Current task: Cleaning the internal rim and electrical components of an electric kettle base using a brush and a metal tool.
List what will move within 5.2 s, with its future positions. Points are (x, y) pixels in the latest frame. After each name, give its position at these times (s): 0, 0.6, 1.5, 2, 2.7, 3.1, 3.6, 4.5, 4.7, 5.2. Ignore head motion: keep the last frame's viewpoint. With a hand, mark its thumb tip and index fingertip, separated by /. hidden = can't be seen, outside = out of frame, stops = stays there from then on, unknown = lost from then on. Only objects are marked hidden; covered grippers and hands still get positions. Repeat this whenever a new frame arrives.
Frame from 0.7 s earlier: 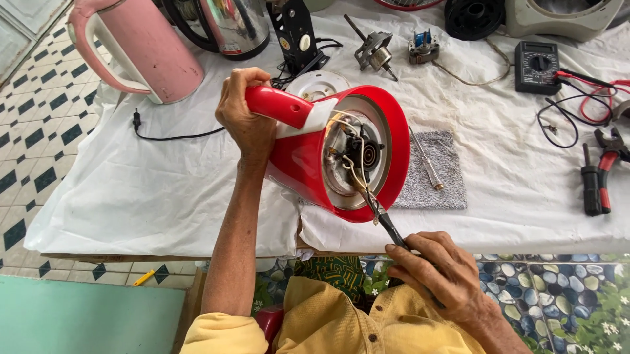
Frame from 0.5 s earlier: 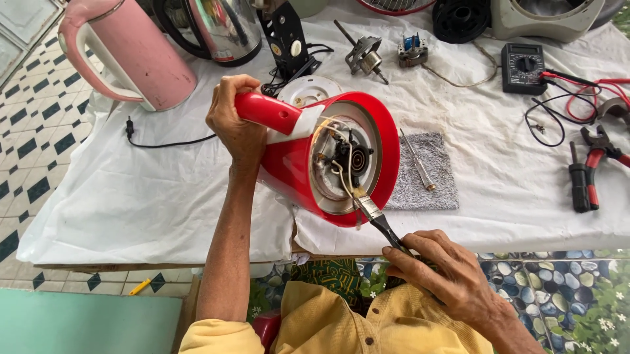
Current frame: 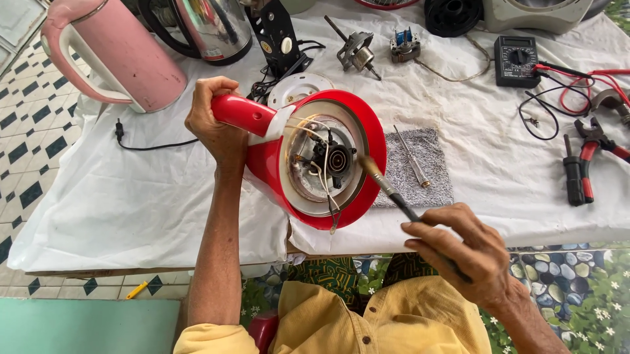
red electric kettle: (303, 155) (305, 160) (298, 162) (304, 162) (306, 171) (311, 175) (312, 176) (317, 173) (314, 171) (307, 165)
black-handled paintbrush: (408, 212) (411, 220) (409, 225) (426, 214) (396, 174) (401, 167) (422, 194) (372, 226) (367, 234) (420, 213)
left hand: (238, 93)/(233, 87) (232, 94)/(235, 89) (231, 100)/(230, 96) (230, 99)/(232, 93) (245, 105)/(236, 94) (240, 102)/(241, 95) (240, 104)/(243, 96) (247, 98)/(249, 93) (245, 100)/(247, 93) (235, 98)/(231, 92)
right hand: (412, 243)/(411, 226) (414, 240)/(407, 229) (413, 247)/(406, 236) (432, 231)/(429, 219) (396, 191)/(392, 180) (394, 193)/(391, 175) (430, 211)/(427, 197) (387, 235)/(377, 227) (378, 239)/(369, 232) (443, 213)/(434, 212)

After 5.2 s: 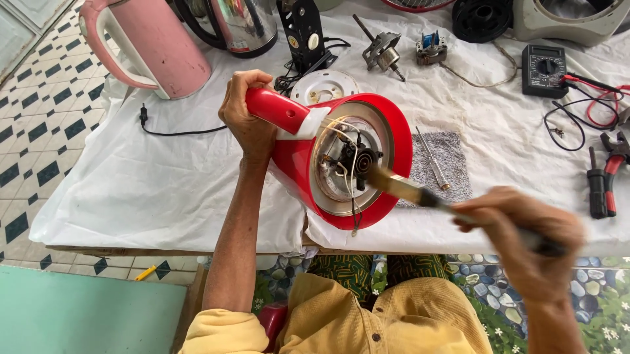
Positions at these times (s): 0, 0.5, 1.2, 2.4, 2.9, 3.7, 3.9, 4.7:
red electric kettle: (335, 157) (334, 156) (334, 151) (485, 172) outside (256, 138) (251, 141) (245, 132)
black-handled paintbrush: (451, 209) (442, 200) (461, 207) (603, 201) (545, 188) (479, 172) (476, 164) (458, 171)
left hand: (270, 88)/(267, 81) (267, 90)/(265, 83) (268, 86)/(268, 81) (494, 134)/(496, 155) outside (234, 66)/(235, 72) (241, 88)/(240, 83) (230, 75)/(231, 78)
right hand: (476, 210)/(465, 209) (448, 218)/(442, 210) (468, 210)/(463, 203) outside/(612, 203) outside (472, 192)/(466, 178) (469, 185)/(460, 172) (469, 182)/(462, 165)

